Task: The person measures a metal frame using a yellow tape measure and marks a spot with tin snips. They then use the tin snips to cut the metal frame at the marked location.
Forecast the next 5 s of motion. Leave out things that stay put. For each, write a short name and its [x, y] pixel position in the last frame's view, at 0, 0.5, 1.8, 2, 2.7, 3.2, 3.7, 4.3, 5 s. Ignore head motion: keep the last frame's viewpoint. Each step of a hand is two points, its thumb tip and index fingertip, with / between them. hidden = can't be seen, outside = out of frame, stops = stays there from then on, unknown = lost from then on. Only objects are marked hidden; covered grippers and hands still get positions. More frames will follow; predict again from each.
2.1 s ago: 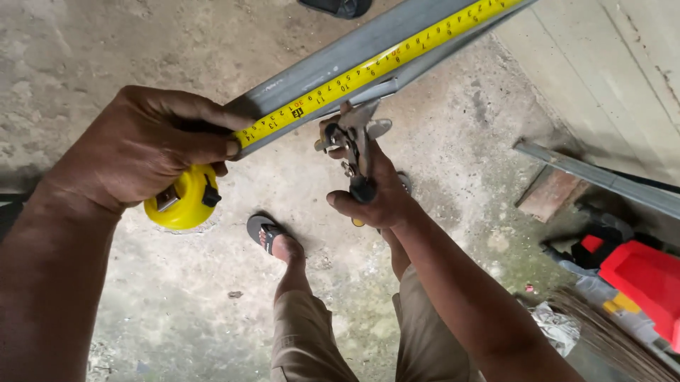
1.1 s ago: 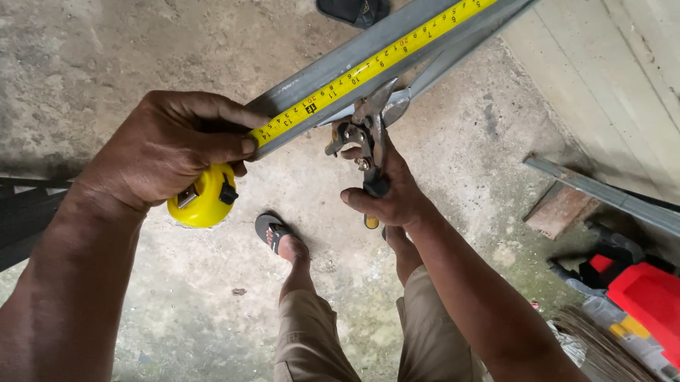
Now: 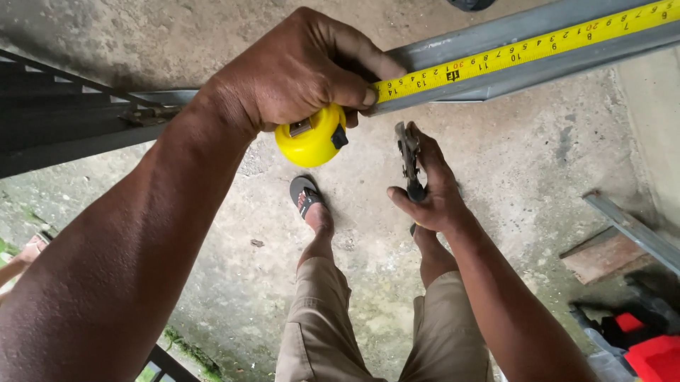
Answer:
yellow tape measure: [311, 136] [314, 133] [317, 121] [316, 120] [320, 121] [303, 124] [362, 163] [382, 142] [381, 135]
tin snips: [410, 162] [409, 147] [402, 133] [401, 134] [398, 133] [400, 130] [402, 124] [405, 120] [401, 101]
bent grey metal frame: [526, 51] [517, 50] [515, 44] [519, 41] [526, 40] [525, 36] [530, 24] [525, 23] [489, 19]
left hand: [373, 101]/[403, 81] [376, 96]/[406, 76] [373, 85]/[409, 61] [371, 85]/[410, 62] [376, 81]/[408, 59] [339, 61]/[352, 11] [363, 103]/[359, 84] [392, 83]/[390, 75] [374, 75]/[380, 75]
right hand: [390, 187]/[408, 127] [387, 172]/[409, 116] [379, 156]/[401, 105] [378, 154]/[398, 111] [375, 157]/[394, 111] [376, 155]/[400, 105] [383, 151]/[407, 102] [379, 138]/[402, 89] [376, 127]/[392, 83]

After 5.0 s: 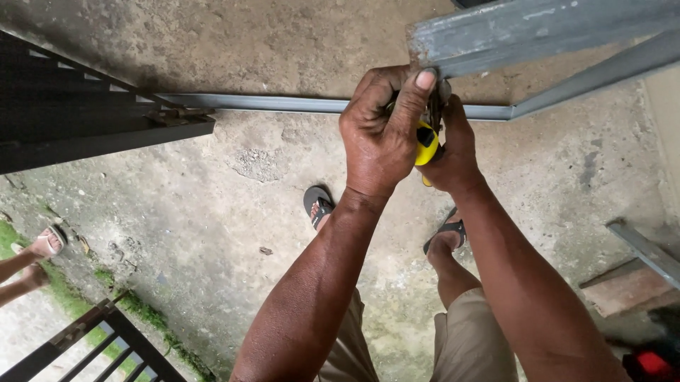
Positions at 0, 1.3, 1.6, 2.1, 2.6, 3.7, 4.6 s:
yellow tape measure: [424, 143] [433, 147] [441, 151] [397, 211] [445, 240] [448, 168] [464, 166]
tin snips: [437, 111] [446, 121] [451, 120] [460, 126] [464, 133] [463, 135] [462, 115]
bent grey metal frame: [547, 29] [538, 0] [559, 3] outside outside [623, 18] [616, 27]
left hand: [424, 80]/[427, 81] [427, 70]/[428, 89] [439, 73]/[436, 91] [429, 159]/[399, 119] [484, 221]/[462, 173] [457, 73]/[442, 90] [462, 68]/[463, 99]
right hand: [407, 138]/[428, 93] [418, 158]/[436, 134] [423, 160]/[434, 130] [429, 153]/[447, 116] [435, 159]/[448, 125] [431, 172]/[443, 150] [426, 173]/[441, 141]

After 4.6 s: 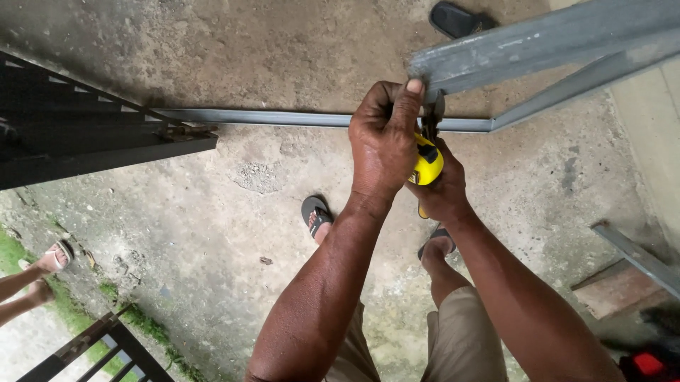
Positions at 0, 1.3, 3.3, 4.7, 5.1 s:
yellow tape measure: [425, 162] [415, 188] [405, 285] [392, 300] outside
tin snips: [431, 122] [473, 220] [617, 195] outside outside
bent grey metal frame: [542, 45] [578, 94] [565, 199] outside outside
left hand: [416, 80]/[421, 106] [401, 113]/[405, 129] [457, 252]/[423, 204] [482, 273]/[487, 238] outside/[444, 340]
right hand: [403, 175]/[415, 145] [446, 253]/[465, 195] [635, 238]/[577, 206] outside outside

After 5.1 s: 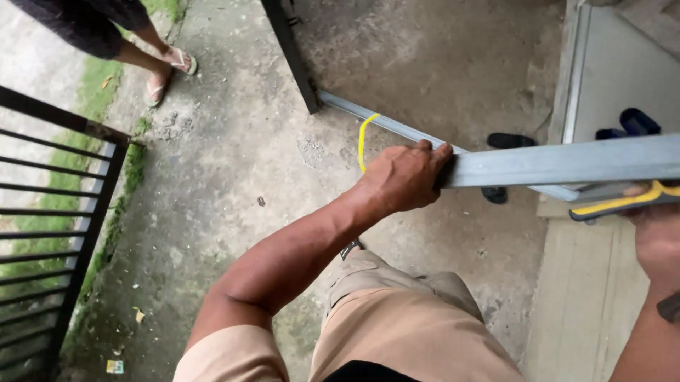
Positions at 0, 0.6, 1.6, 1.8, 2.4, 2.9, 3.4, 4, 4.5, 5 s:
yellow tape measure: [364, 167] [366, 229] [422, 293] [392, 297] [317, 347] [309, 338] [341, 324] [349, 323] [346, 316] [327, 288]
tin snips: [643, 198] outside [472, 319] [441, 352] [455, 266] [376, 171] [354, 175] [310, 216] [272, 221] [279, 255]
bent grey metal frame: [558, 163] [542, 203] [401, 260] [382, 265] [325, 290] [306, 284] [318, 282] [313, 307] [301, 308] [303, 337]
left hand: [427, 179]/[435, 162] [416, 215]/[421, 192] [403, 252]/[402, 249] [380, 253]/[373, 245] [341, 316]/[314, 298] [313, 292]/[298, 275] [324, 287]/[301, 266] [321, 295]/[300, 287] [311, 294]/[281, 300] [303, 316]/[316, 350]
right hand: [665, 187]/[652, 175] [669, 285]/[623, 218] [468, 349]/[449, 306] outside/[416, 346] [452, 310]/[433, 264] [402, 197]/[375, 186] [382, 179]/[348, 190] [347, 212]/[321, 227] [294, 206]/[288, 231] [300, 232]/[296, 259]

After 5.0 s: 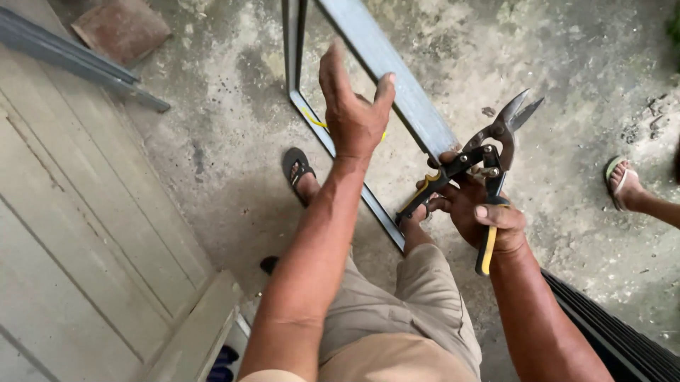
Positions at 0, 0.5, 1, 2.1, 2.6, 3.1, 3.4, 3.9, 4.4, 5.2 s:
yellow tape measure: [382, 135] [430, 141] [445, 133] [445, 137] [445, 138] [445, 140] [442, 138] [444, 133] stops
tin snips: [489, 159] [533, 163] [517, 185] [523, 150] [523, 147] [519, 146] [517, 143] stops
bent grey metal frame: [377, 58] [427, 49] [430, 45] [422, 51] [423, 52] [416, 54] [413, 50] [411, 42] stops
left hand: [391, 76]/[344, 44] [458, 91]/[449, 84] [466, 75]/[451, 78] [459, 79]/[445, 82] [458, 82]/[446, 84] [456, 81]/[442, 86] [454, 80]/[441, 82] stops
right hand: [480, 216]/[454, 160] [520, 217]/[490, 156] [500, 219]/[532, 167] [516, 188]/[544, 134] [520, 186]/[544, 137] [514, 182]/[539, 136] [513, 176]/[541, 129] stops

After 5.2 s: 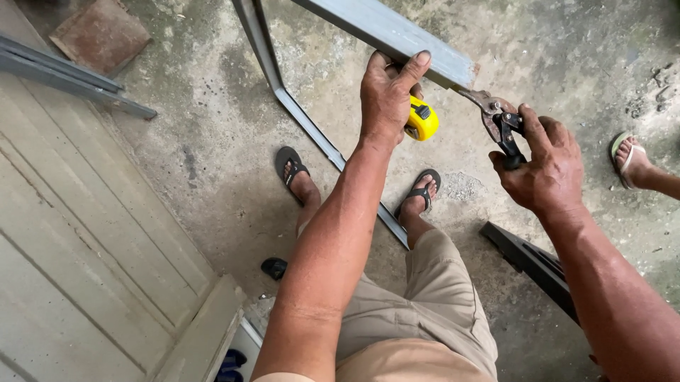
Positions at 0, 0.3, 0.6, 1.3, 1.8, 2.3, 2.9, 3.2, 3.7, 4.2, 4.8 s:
yellow tape measure: [422, 120] [420, 123] [423, 126] [434, 124] [437, 121] [439, 127] [445, 136] [446, 143] [452, 136] [432, 139] [410, 141]
tin snips: [499, 122] [502, 121] [506, 121] [513, 120] [525, 128] [517, 136] [523, 133] [530, 128] [525, 145] [518, 134] [520, 132]
bent grey metal frame: [377, 23] [376, 35] [377, 39] [410, 43] [403, 37] [401, 43] [387, 46] [361, 52] [419, 47] [373, 27] [351, 36]
left hand: [425, 57]/[414, 60] [424, 59]/[411, 64] [425, 62]/[411, 69] [437, 60]/[424, 64] [437, 52]/[424, 56] [439, 62]/[426, 65] [445, 73]/[428, 80] [448, 83]/[430, 87] [452, 72]/[438, 73] [434, 69]/[418, 74] [426, 82]/[408, 85]
right hand: [497, 157]/[524, 107] [502, 154]/[524, 104] [514, 149]/[529, 103] [526, 152]/[537, 104] [511, 165]/[552, 111] [500, 176]/[535, 118] [514, 168]/[541, 121] [538, 160]/[556, 128] [534, 174]/[549, 131] [509, 186]/[474, 130] [519, 179]/[483, 117]

